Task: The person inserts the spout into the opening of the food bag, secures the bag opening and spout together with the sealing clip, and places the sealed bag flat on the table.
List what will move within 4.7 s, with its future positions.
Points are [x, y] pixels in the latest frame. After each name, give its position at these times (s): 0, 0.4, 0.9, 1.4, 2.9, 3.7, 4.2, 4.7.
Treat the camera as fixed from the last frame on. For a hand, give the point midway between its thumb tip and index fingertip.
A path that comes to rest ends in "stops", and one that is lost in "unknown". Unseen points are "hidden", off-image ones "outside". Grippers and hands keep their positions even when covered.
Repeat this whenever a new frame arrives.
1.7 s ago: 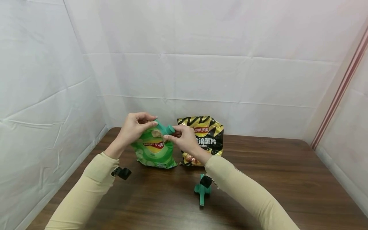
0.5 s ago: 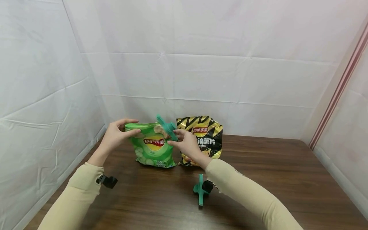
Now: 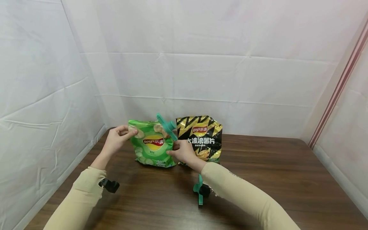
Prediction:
teal sealing clip with spout: [167, 127] [167, 128] [163, 130] [164, 124] [172, 133] [173, 135] stops
left hand: [135, 131] [138, 136] [136, 149] [133, 151] [134, 144] [133, 143] [138, 140] [154, 144]
right hand: [165, 148] [165, 149] [164, 151] [162, 146] [162, 148] [163, 150] [164, 149] [176, 152]

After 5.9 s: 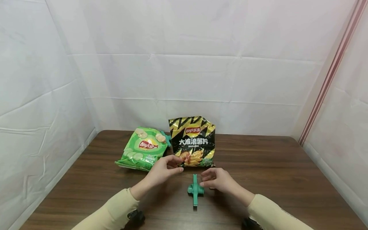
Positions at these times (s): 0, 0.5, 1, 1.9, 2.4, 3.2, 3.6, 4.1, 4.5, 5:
teal sealing clip: [195, 190] [195, 190] [195, 191] [196, 181] [191, 180] [190, 179] [189, 177] [191, 172] [191, 167] [195, 169]
teal pour spout: [198, 189] [198, 189] [198, 190] [198, 179] [194, 177] [192, 177] [193, 174] [193, 168] [194, 162] [198, 164]
right hand: [196, 176] [196, 185] [195, 186] [196, 176] [191, 175] [189, 174] [190, 170] [191, 162] [191, 159] [193, 159]

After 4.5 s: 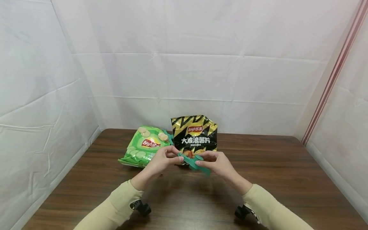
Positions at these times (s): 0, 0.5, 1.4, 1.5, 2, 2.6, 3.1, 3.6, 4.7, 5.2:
teal sealing clip: [193, 164] [197, 166] [198, 171] [198, 172] [197, 176] [196, 183] [197, 188] stops
teal pour spout: [196, 160] [200, 162] [201, 167] [201, 167] [200, 170] [199, 177] [196, 177] [202, 174] [208, 169] [210, 167]
left hand: [180, 155] [182, 159] [181, 162] [180, 162] [179, 165] [178, 174] [178, 179] [176, 184] [175, 183] [172, 155]
right hand: [193, 157] [195, 158] [196, 163] [196, 164] [194, 167] [192, 174] [192, 172] [198, 168] [205, 163] [208, 161]

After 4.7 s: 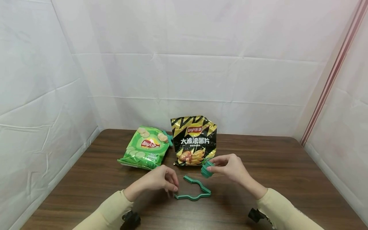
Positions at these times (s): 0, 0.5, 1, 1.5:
left hand: [174, 184] [172, 155] [168, 133] [173, 122]

